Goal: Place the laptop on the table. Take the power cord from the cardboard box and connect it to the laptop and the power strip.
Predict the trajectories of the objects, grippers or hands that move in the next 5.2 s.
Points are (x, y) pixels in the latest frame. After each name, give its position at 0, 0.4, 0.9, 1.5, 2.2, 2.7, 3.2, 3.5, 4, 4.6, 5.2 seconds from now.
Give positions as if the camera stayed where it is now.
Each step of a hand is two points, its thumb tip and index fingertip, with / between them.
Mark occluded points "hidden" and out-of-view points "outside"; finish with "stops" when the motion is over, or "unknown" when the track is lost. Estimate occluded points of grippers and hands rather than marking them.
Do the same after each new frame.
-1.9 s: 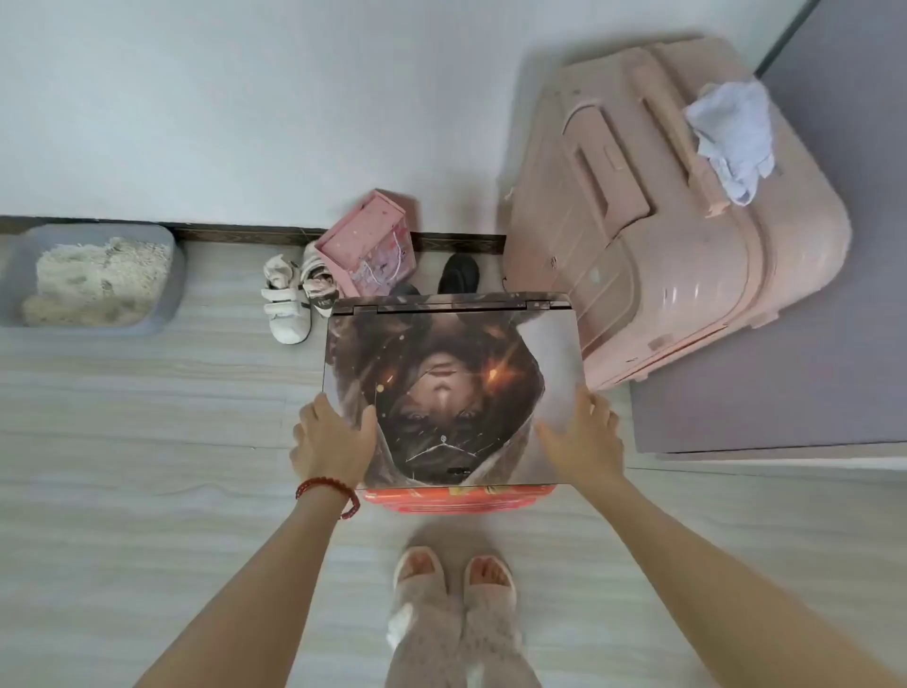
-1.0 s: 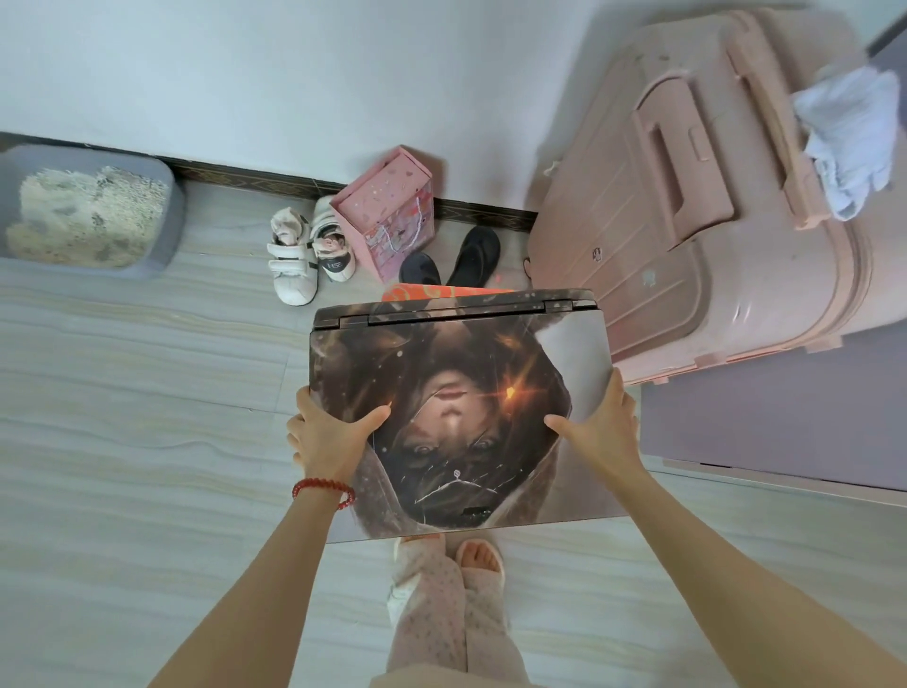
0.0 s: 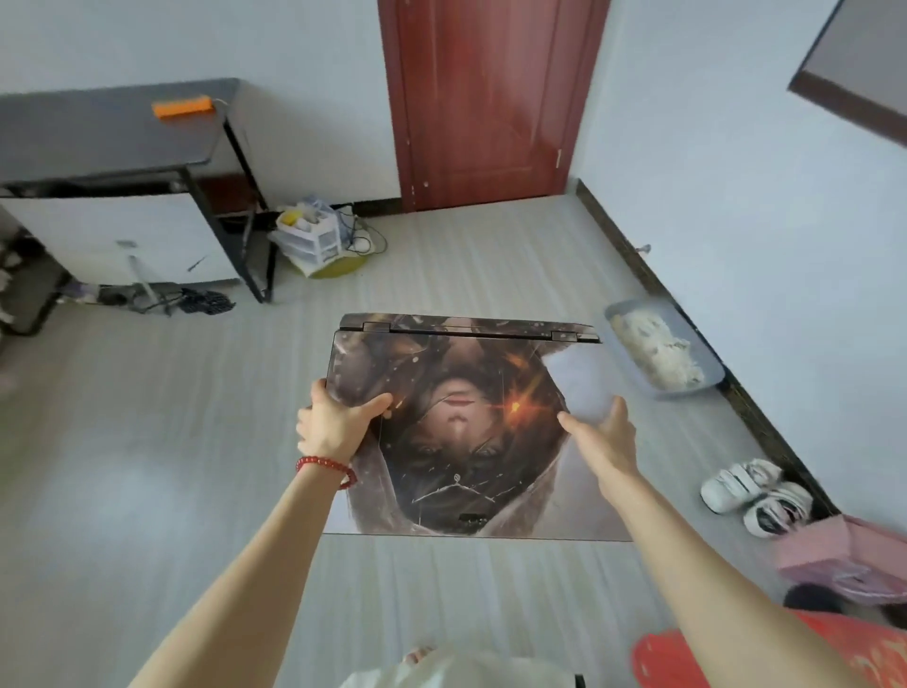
laptop with printed portrait lid: (471, 426) (266, 325) (101, 201) outside outside outside (22, 123) stops
left hand: (389, 393)/(330, 384) (189, 329)/(126, 346) (18, 208)/outside outside outside outside outside outside outside outside outside
right hand: (560, 409)/(608, 395) (338, 281)/(379, 263) (157, 155)/(191, 142) (9, 111)/(41, 107) (8, 96)/(28, 97) (41, 108)/(57, 109) (63, 107)/(80, 108) (65, 111)/(84, 109) (65, 112)/(82, 109) outside outside

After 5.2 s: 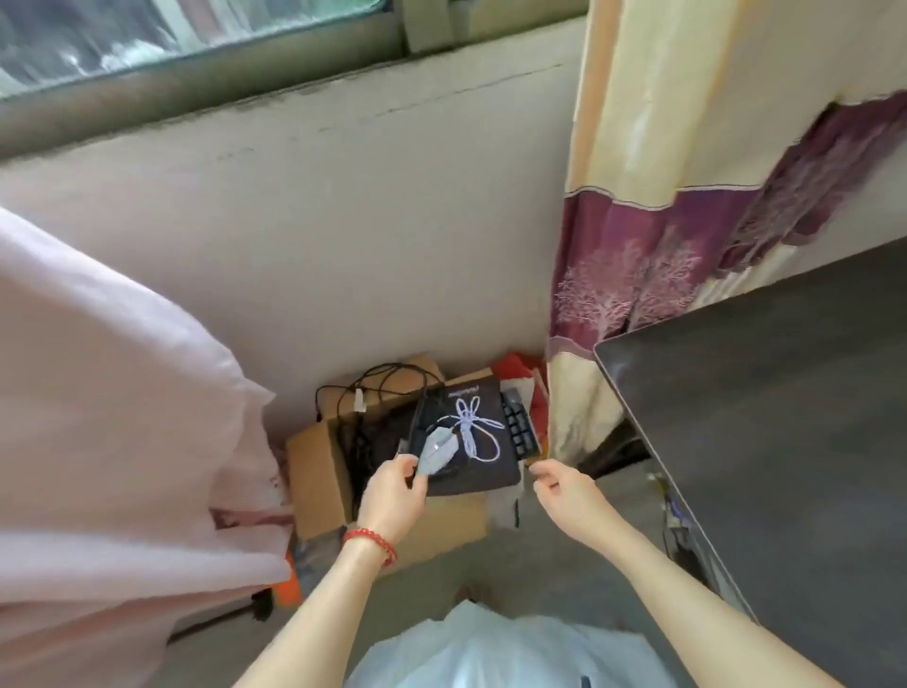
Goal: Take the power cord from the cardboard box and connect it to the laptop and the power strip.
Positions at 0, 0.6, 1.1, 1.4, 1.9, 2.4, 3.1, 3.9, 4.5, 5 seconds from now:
black power cord with adapter: (380, 397) (380, 397) (374, 414) (372, 428) (366, 412) (438, 338) outside outside outside outside
left hand: (423, 469)/(420, 460) (443, 395)/(406, 394) (385, 418)/(393, 422) (382, 425)/(388, 421) (358, 442)/(359, 423) (412, 373)/(422, 355) outside outside outside outside
right hand: (539, 479)/(529, 466) (465, 396)/(462, 383) (445, 385)/(435, 370) (380, 379)/(403, 388) (373, 388)/(364, 384) (451, 276)/(450, 287) unknown

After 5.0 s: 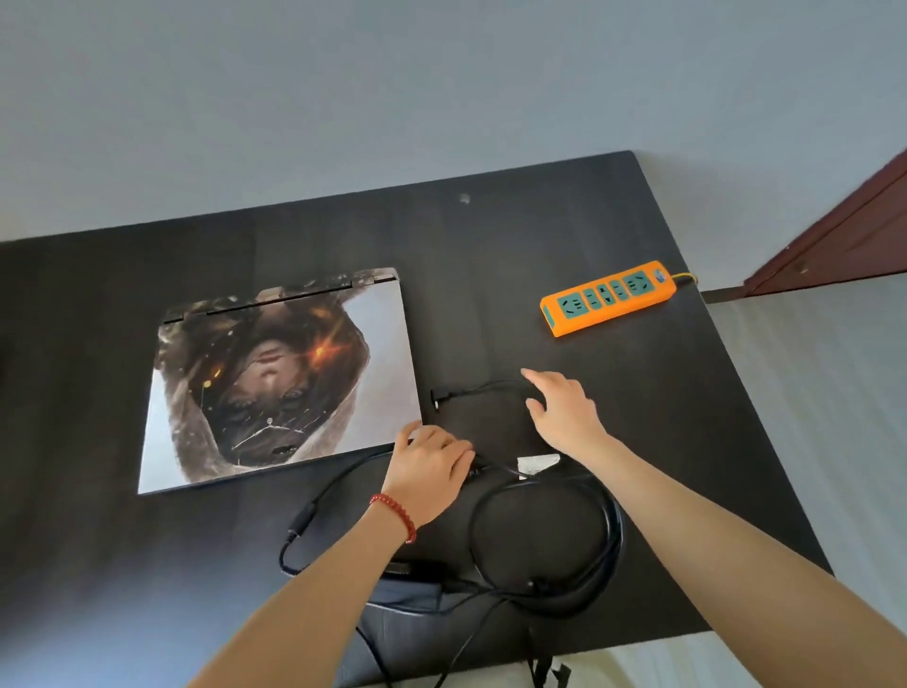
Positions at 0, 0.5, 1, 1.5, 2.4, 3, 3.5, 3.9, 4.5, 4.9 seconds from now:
black power cord with adapter: (475, 546) (461, 522) (417, 342) (411, 271) (414, 281) (416, 281) (415, 439) (416, 513) (436, 402) (501, 176)
left hand: (467, 451)/(469, 447) (370, 394)/(370, 375) (308, 299)/(299, 279) (304, 282)/(314, 288) (298, 281)/(307, 271) (300, 281)/(308, 280) (306, 320)/(299, 298) (309, 460)/(309, 436) (309, 357)/(334, 353) (386, 170)/(382, 155)
right hand: (531, 396)/(526, 366) (477, 277)/(474, 284) (395, 194)/(382, 171) (329, 258)/(334, 260) (341, 270)/(328, 271) (339, 274)/(331, 278) (363, 329)/(349, 306) (352, 588)/(340, 523) (426, 368)/(436, 354) (506, 104)/(511, 125)

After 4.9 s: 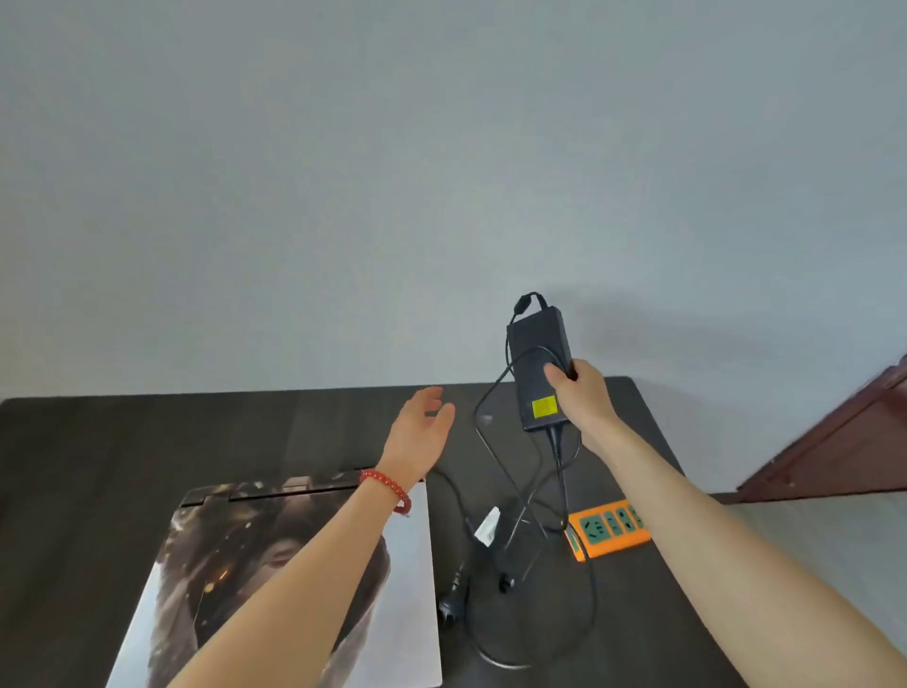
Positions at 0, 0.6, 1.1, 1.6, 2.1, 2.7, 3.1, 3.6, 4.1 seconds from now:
black power cord with adapter: (539, 411) (539, 466) (550, 464) (560, 430) (550, 403) (564, 436) (571, 404) (549, 424) (556, 426)
left hand: (447, 404)/(442, 387) (480, 514)/(468, 505) (482, 461)/(485, 468) (457, 321)/(474, 324) (454, 240)/(470, 229) (528, 266)/(541, 270) (543, 174)/(531, 149) (502, 309)/(513, 304) (543, 492)/(529, 462)
right hand: (549, 364)/(551, 379) (563, 414)/(564, 424) (578, 400)/(572, 393) (602, 327)/(594, 348) (635, 316)/(629, 299) (582, 289)/(568, 307) (710, 40)/(689, 51) (701, 154)/(679, 159) (673, 388)/(694, 415)

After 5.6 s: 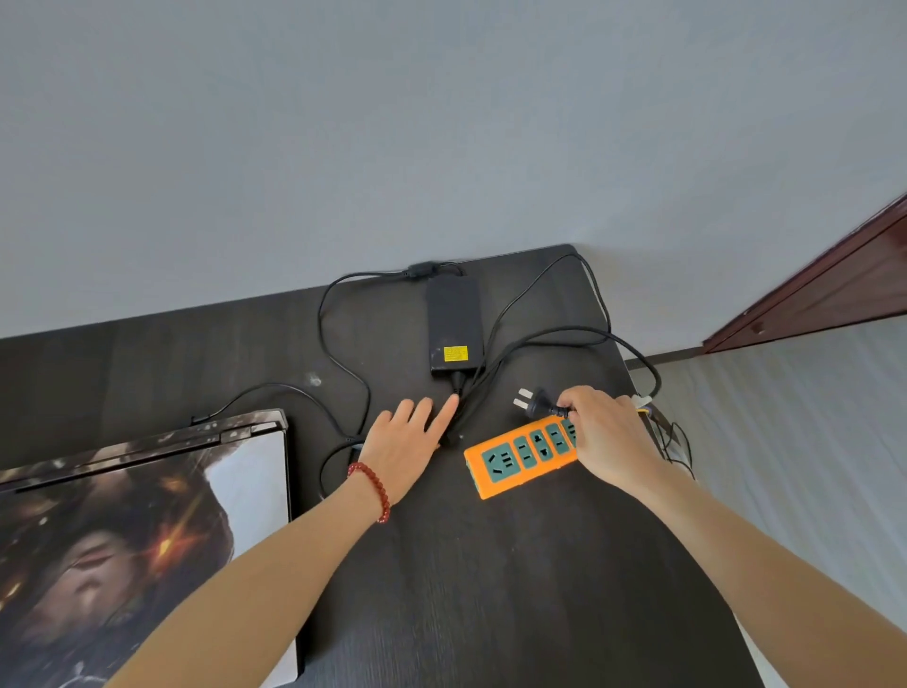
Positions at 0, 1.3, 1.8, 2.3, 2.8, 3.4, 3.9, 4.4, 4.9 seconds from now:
black power cord with adapter: (453, 340) (485, 337) (497, 333) (472, 293) (468, 302) (453, 305) (444, 304) (439, 299) (436, 300)
left hand: (434, 435)/(450, 386) (485, 344)/(500, 297) (489, 351)/(518, 296) (477, 282)/(468, 254) (510, 496)/(490, 430) (487, 469)/(473, 416) (487, 471)/(471, 417) (486, 471)/(462, 417) (486, 472)/(464, 419)
right hand: (562, 419)/(556, 397) (579, 378)/(579, 376) (594, 353)/(588, 350) (581, 340)/(572, 331) (582, 418)/(574, 412) (538, 417)/(528, 413) (509, 439)/(510, 423) (496, 445)/(507, 432) (519, 476)/(524, 464)

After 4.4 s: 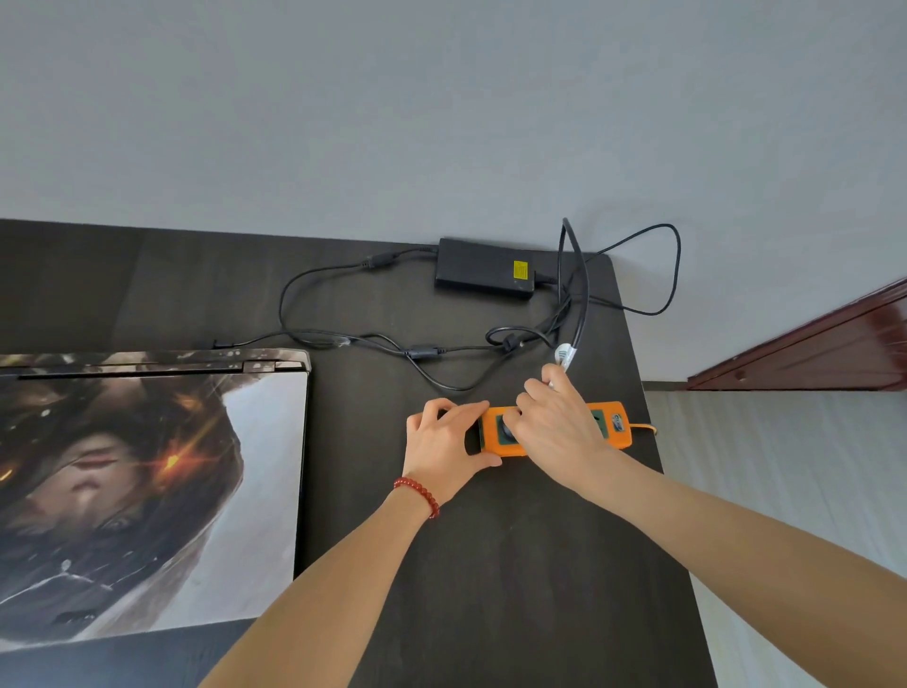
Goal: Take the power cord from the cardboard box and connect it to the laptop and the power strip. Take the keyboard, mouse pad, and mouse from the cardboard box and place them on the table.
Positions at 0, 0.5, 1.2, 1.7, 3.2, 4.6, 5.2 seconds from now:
left hand: (498, 450)/(484, 395) (499, 451)/(484, 397) (448, 489)/(434, 436) outside/(19, 678) outside unknown
right hand: (518, 426)/(529, 416) (532, 460)/(540, 449) (525, 435)/(517, 415) outside/(186, 678) outside outside outside

